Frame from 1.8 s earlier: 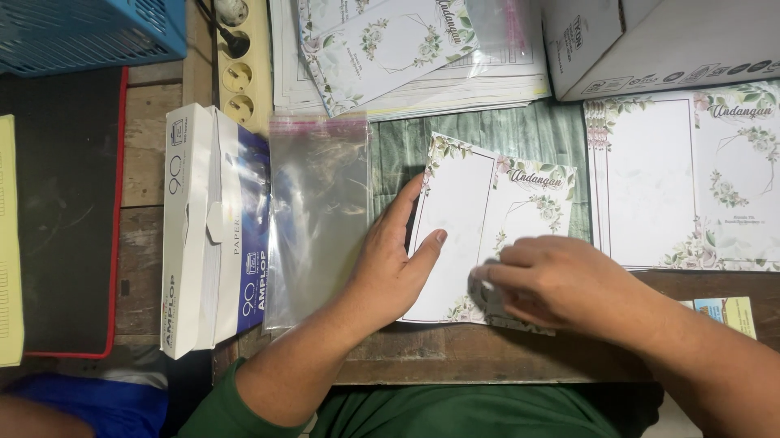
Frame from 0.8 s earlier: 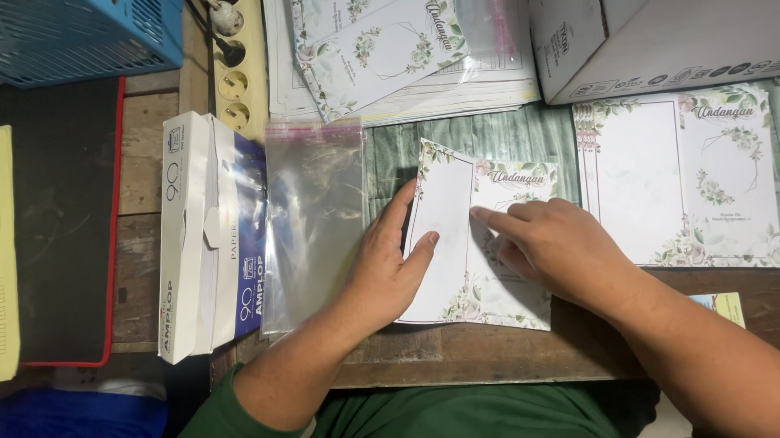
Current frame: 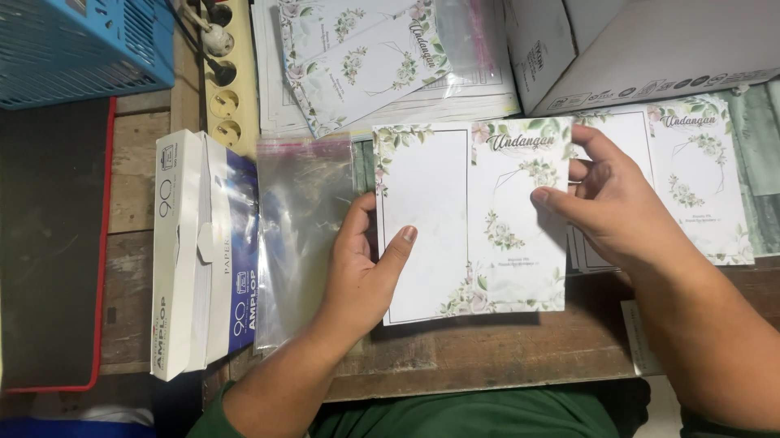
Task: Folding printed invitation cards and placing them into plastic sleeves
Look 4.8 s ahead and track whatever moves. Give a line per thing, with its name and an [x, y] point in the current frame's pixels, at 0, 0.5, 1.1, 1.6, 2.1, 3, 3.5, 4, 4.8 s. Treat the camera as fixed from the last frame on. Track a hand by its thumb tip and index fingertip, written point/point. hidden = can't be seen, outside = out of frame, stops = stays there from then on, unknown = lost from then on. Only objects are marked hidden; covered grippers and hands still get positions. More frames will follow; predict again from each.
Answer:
floral invitation card: [472, 220] [471, 215] [662, 189] [656, 184] [648, 196] stops
floral invitation card with blue inside: [369, 68] [369, 68] [369, 68] [369, 68] [369, 68] [367, 53] [440, 202] [443, 211] [437, 201]
clear plastic sleeve: [390, 60] [390, 60] [390, 60] [390, 60] [390, 60] [384, 46] [458, 199] [470, 211] [466, 202]
left hand: [410, 229]/[397, 201] [405, 228]/[394, 207] [416, 238]/[411, 212] [424, 244]/[420, 219] [440, 270]/[441, 249] [438, 281]/[442, 266] [405, 249]/[288, 181] [384, 222]/[380, 205] [381, 217]/[373, 198]
right hand: [540, 197]/[561, 137] [545, 196]/[555, 172] [728, 165]/[767, 116] [719, 163]/[758, 128] [517, 191]/[521, 166] [412, 83]/outside [530, 204]/[529, 181] [579, 214]/[582, 176] [609, 174]/[607, 166]

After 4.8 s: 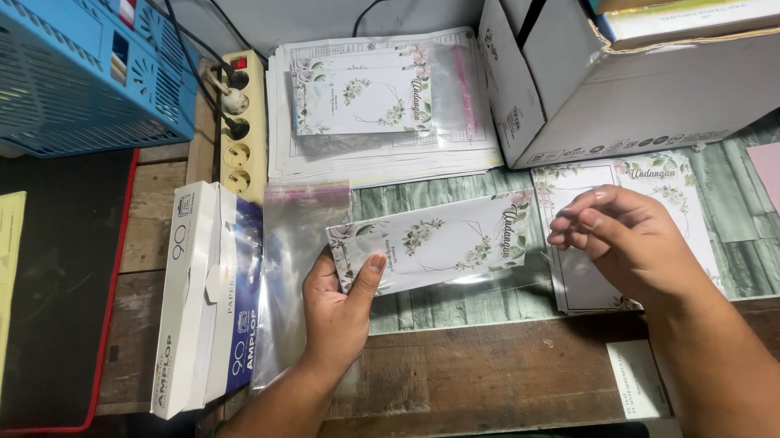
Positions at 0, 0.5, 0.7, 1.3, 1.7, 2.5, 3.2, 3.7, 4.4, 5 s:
floral invitation card with blue inside: [429, 245] [432, 249] [436, 252] [549, 195] [559, 196] [543, 203] [539, 202] [533, 206] [514, 225] [485, 299]
clear plastic sleeve: [455, 246] [455, 251] [453, 254] [430, 230] [311, 279] [311, 301] [311, 295] [311, 293] [309, 290] [303, 282]
left hand: [378, 259]/[371, 242] [375, 258]/[370, 239] [377, 259]/[374, 244] [322, 248]/[315, 224] [291, 303]/[302, 264] [304, 362]/[285, 326] [321, 375]/[345, 339] [308, 389]/[317, 338] [371, 379]/[312, 324] [500, 400]/[429, 254]
right hand: [583, 222]/[580, 214] [615, 215]/[549, 236] [602, 233]/[538, 245] [658, 194]/[651, 171] [657, 199]/[663, 169] [645, 211]/[639, 175] [640, 206]/[638, 173] [632, 204]/[629, 174] [606, 211]/[600, 186] [539, 269]/[524, 219]

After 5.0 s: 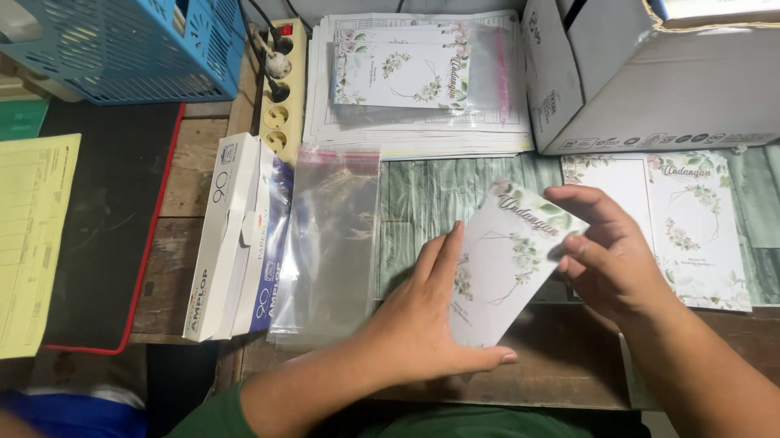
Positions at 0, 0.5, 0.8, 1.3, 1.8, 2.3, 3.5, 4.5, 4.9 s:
floral invitation card with blue inside: [507, 265] [483, 260] [483, 261] [481, 248] [517, 290] [478, 253] [454, 245] stops
left hand: [512, 359]/[456, 219] [494, 332]/[452, 213] [491, 326]/[451, 210] [476, 306]/[449, 201] [462, 281]/[449, 212] [440, 253]/[394, 185] [430, 251]/[388, 182] stops
right hand: [564, 241]/[553, 195] [516, 269]/[535, 194] [514, 277]/[530, 195] [518, 258]/[514, 248] [534, 287]/[517, 259] [521, 231]/[556, 181] [473, 335]/[448, 288] [466, 260]/[454, 208] [479, 314]/[453, 272]

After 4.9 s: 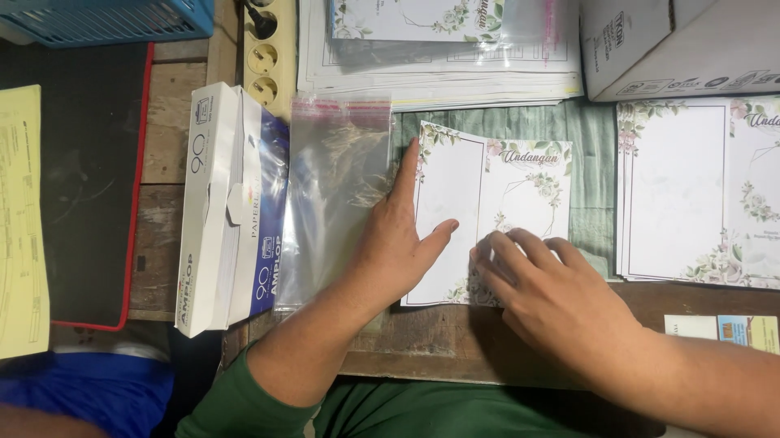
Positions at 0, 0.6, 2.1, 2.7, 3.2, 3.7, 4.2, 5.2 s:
floral invitation card with blue inside: [484, 217] [483, 219] [486, 216] [486, 217] [485, 217] [488, 225] [492, 222] [499, 220]
left hand: [455, 224]/[412, 140] [455, 225]/[412, 140] [449, 209]/[416, 145] [450, 210]/[419, 150] [450, 210]/[425, 152] [449, 210]/[428, 158] [449, 209]/[429, 156] [432, 197]/[401, 153]
right hand: [509, 296]/[481, 249] [498, 240]/[484, 183] [535, 298]/[477, 266] [515, 283]/[486, 235] [507, 251]/[483, 192] [505, 272]/[486, 207] [506, 353]/[470, 304] [551, 306]/[512, 249]

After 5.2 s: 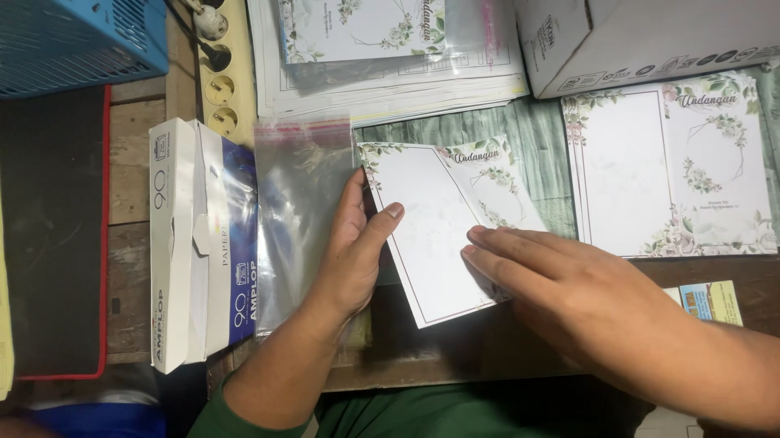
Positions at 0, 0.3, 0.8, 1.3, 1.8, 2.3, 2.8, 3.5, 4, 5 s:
floral invitation card with blue inside: [458, 224] [459, 226] [455, 227] [446, 220] [443, 227] [419, 235] [412, 225] [431, 233] [438, 242] [443, 241]
left hand: [393, 209]/[363, 170] [402, 217]/[374, 167] [406, 217]/[367, 165] [391, 205]/[387, 164] [328, 188]/[420, 184] [320, 218]/[458, 210] [348, 236]/[460, 210] [389, 230]/[459, 227] [402, 236]/[461, 229] [385, 249]/[431, 201]
right hand: [514, 300]/[470, 250] [522, 304]/[487, 265] [510, 300]/[485, 271] [486, 296]/[480, 268] [469, 319]/[463, 295] [455, 330]/[441, 313] [430, 327]/[412, 292] [434, 360]/[424, 308] [437, 381]/[414, 314] [500, 253]/[529, 163]

